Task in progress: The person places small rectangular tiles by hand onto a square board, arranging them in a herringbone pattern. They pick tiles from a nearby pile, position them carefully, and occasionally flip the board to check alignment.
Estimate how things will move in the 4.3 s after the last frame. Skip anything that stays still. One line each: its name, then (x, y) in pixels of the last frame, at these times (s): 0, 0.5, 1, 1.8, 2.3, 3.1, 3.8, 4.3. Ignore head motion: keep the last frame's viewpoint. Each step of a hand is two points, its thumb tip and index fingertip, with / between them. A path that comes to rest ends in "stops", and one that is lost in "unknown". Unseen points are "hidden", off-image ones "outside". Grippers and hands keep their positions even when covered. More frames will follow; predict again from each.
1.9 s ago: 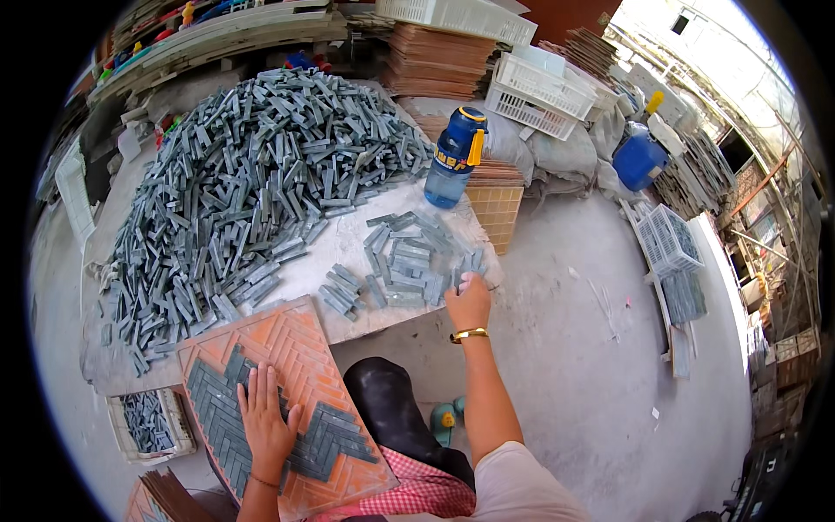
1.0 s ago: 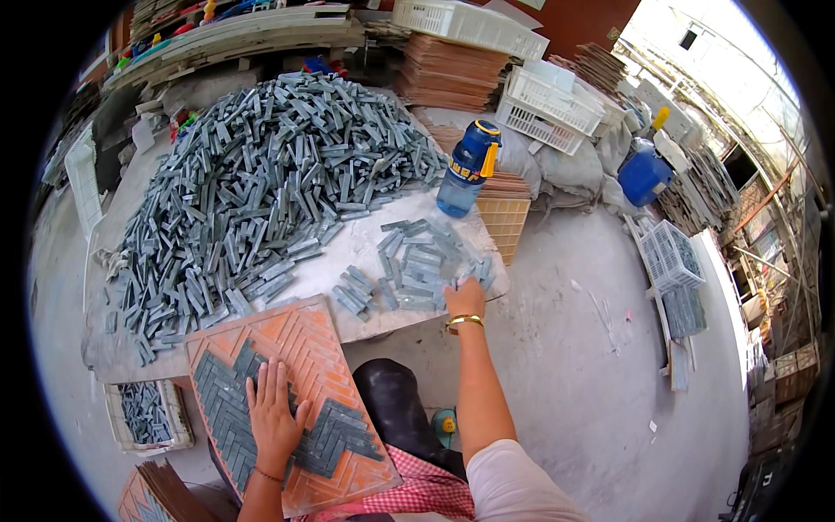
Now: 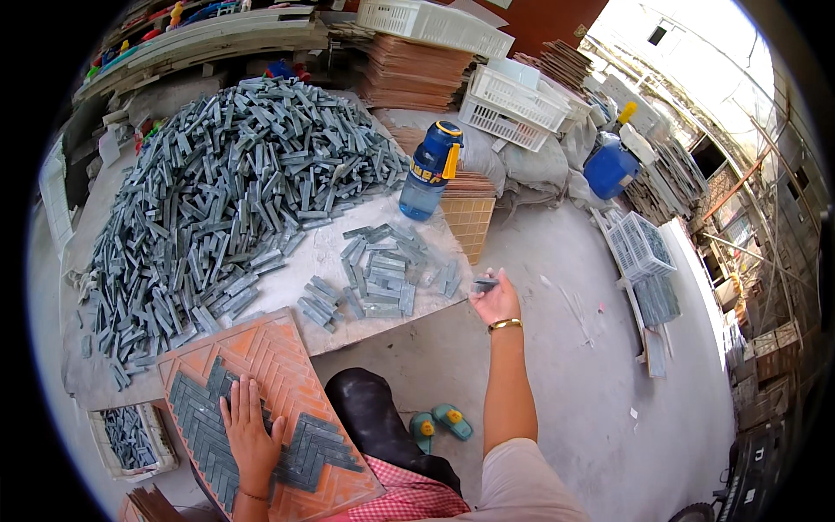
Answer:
handful of grey tiles: (485, 283) (466, 245) hidden hidden hidden (418, 249) (414, 253) (431, 250)
right hand: (498, 269)/(489, 272) (449, 242)/(450, 244) (382, 260)/(391, 254) (387, 257)/(391, 249) (389, 273)/(395, 261) (411, 247)/(408, 245) (403, 257)/(411, 244) (432, 232)/(422, 238)

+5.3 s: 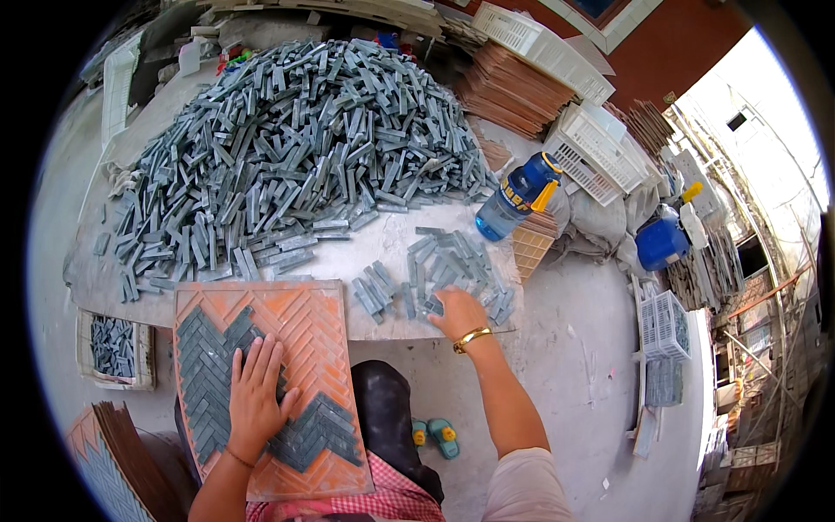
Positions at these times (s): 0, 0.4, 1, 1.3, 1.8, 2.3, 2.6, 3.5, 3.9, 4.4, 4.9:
handful of grey tiles: (437, 308) (387, 311) (290, 313) (291, 328) stops
small stack of grey tiles: hidden hidden hidden hidden hidden hidden hidden hidden (481, 273) (453, 300) (324, 294)
right hand: (432, 317)/(437, 300) (430, 314)/(442, 287) (283, 320)/(294, 287) (439, 279)/(446, 272) (438, 291)/(459, 268) (429, 275)/(429, 252) (453, 254)/(446, 249) (442, 282)/(465, 273) (488, 278)/(469, 269) (463, 302)/(441, 294) (318, 298)/(323, 296)

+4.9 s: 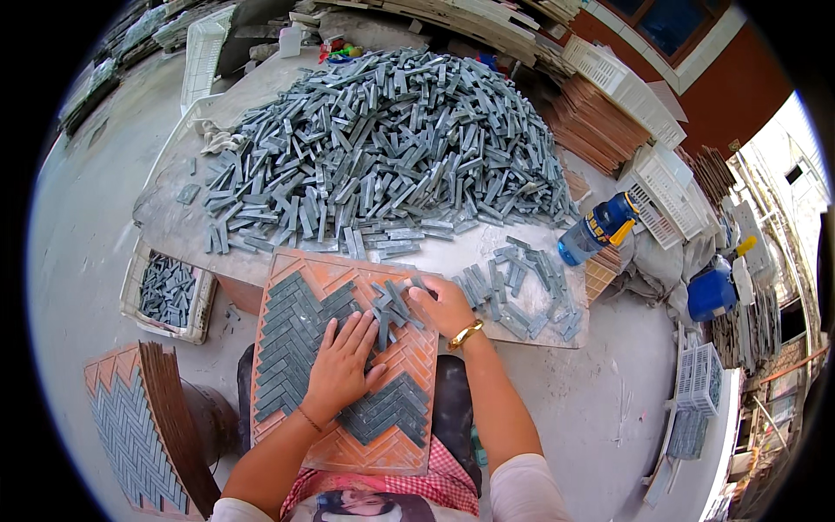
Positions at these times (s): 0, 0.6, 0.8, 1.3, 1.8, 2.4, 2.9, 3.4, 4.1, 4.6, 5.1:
grey rectangular tile: hidden hidden (436, 356) (426, 368) (435, 378) (419, 376) (419, 375) (417, 379) hidden hidden hidden
grey rectangular tile: hidden hidden hidden hidden hidden hidden hidden hidden hidden (431, 352) (423, 373)
right hand: (415, 288)/(417, 287) (410, 294)/(404, 287) (429, 358)/(430, 352) (433, 377)/(438, 370) (443, 384)/(444, 383) (429, 387)/(433, 380) (425, 388)/(431, 380) (428, 390)/(428, 380) (394, 356)/(408, 345) (425, 355)/(423, 343) (423, 384)/(418, 362)

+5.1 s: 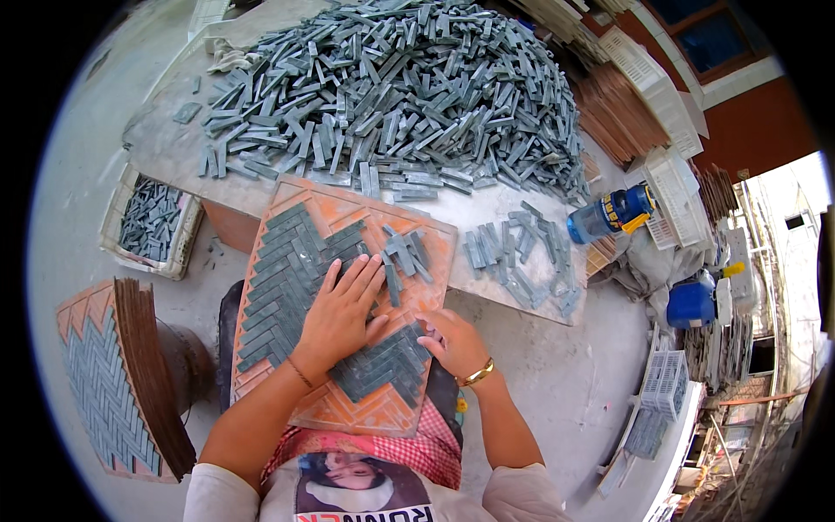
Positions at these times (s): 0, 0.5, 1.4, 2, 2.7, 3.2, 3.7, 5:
grey rectangular tile: hidden hidden (406, 281) (407, 323) hidden hidden hidden hidden
grey rectangular tile: hidden hidden hidden hidden (427, 296) (398, 311) (392, 312) hidden
right hand: (421, 340)/(420, 316) (429, 353)/(430, 334) (398, 293)/(411, 281) (423, 317)/(418, 311) (413, 293)/(422, 289) (424, 310)/(421, 304) (405, 305)/(406, 300) (419, 294)/(420, 289)

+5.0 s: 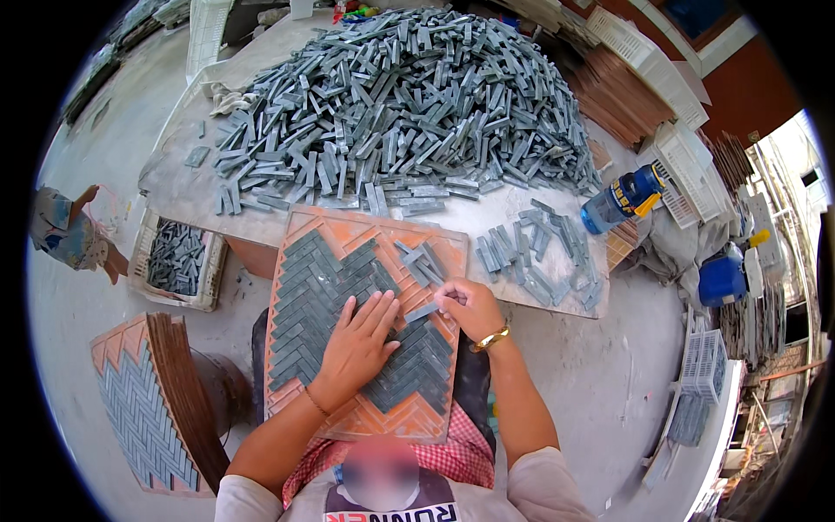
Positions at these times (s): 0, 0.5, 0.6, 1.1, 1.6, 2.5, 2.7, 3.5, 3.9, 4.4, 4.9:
grey rectangular tile: hidden hidden hidden hidden (417, 277) (415, 299) (414, 300) (418, 294) hidden hidden hidden
grey rectangular tile: hidden hidden hidden hidden hidden hidden hidden (429, 271) (436, 316) (442, 323) hidden
grey rectangular tile: hidden hidden hidden hidden hidden hidden hidden hidden (430, 256) (430, 256) (442, 280)
left hand: (395, 344)/(395, 301) (392, 308)/(394, 302) (392, 308)/(395, 303) (378, 323)/(393, 295) (401, 365)/(405, 326) (403, 367)/(407, 329) (403, 367)/(407, 329) (416, 349)/(414, 304) (411, 347)/(415, 306) (424, 361)/(432, 319) (428, 363)/(433, 322)
right hand: (437, 303)/(438, 298) (432, 305)/(433, 301) (431, 300)/(434, 300) (414, 311)/(424, 298) (419, 288)/(427, 276) (430, 283)/(432, 282) (426, 286)/(428, 283) (438, 279)/(445, 270) (453, 324)/(453, 316) (442, 326)/(443, 318) (441, 295)/(448, 281)

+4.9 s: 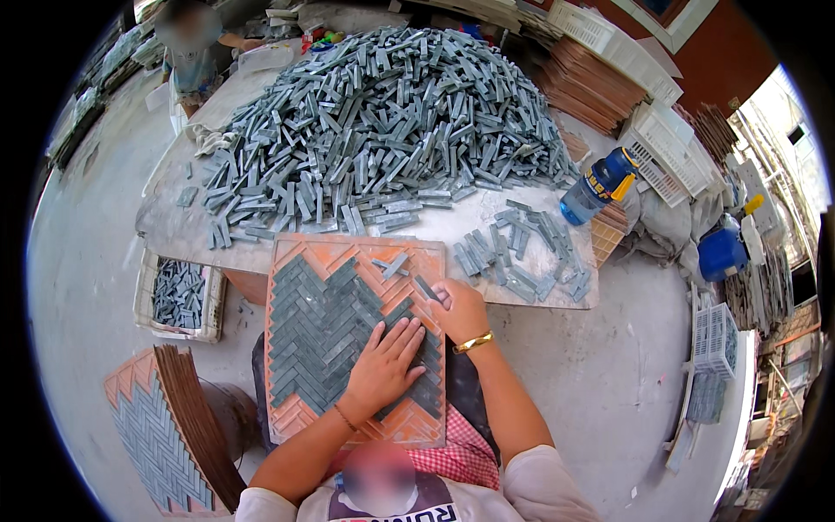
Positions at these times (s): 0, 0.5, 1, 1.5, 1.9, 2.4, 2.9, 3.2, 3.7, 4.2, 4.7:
grey rectangular tile: (427, 288) (432, 319) hidden hidden hidden hidden hidden hidden hidden hidden hidden
grey rectangular tile: hidden hidden (419, 283) (427, 306) hidden hidden hidden hidden hidden hidden hidden
grey rectangular tile: (395, 265) (395, 265) (395, 265) (395, 265) (411, 267) (408, 295) hidden hidden hidden hidden hidden
left hand: (422, 370)/(421, 330) (426, 364)/(423, 321) (429, 364)/(426, 322) (433, 362)/(430, 318) (436, 361)/(431, 319) (434, 359)/(430, 315) (433, 343)/(432, 300) (426, 344)/(431, 305) unknown
right hand: (427, 303)/(433, 289) (434, 320)/(432, 305) (428, 286)/(430, 279) (437, 307)/(439, 305) (422, 279)/(428, 264) (434, 294)/(433, 289) (481, 287)/(482, 285) (528, 260)/(529, 260) (513, 246)/(526, 239) (531, 239)/(534, 234) (520, 202)/(520, 193)

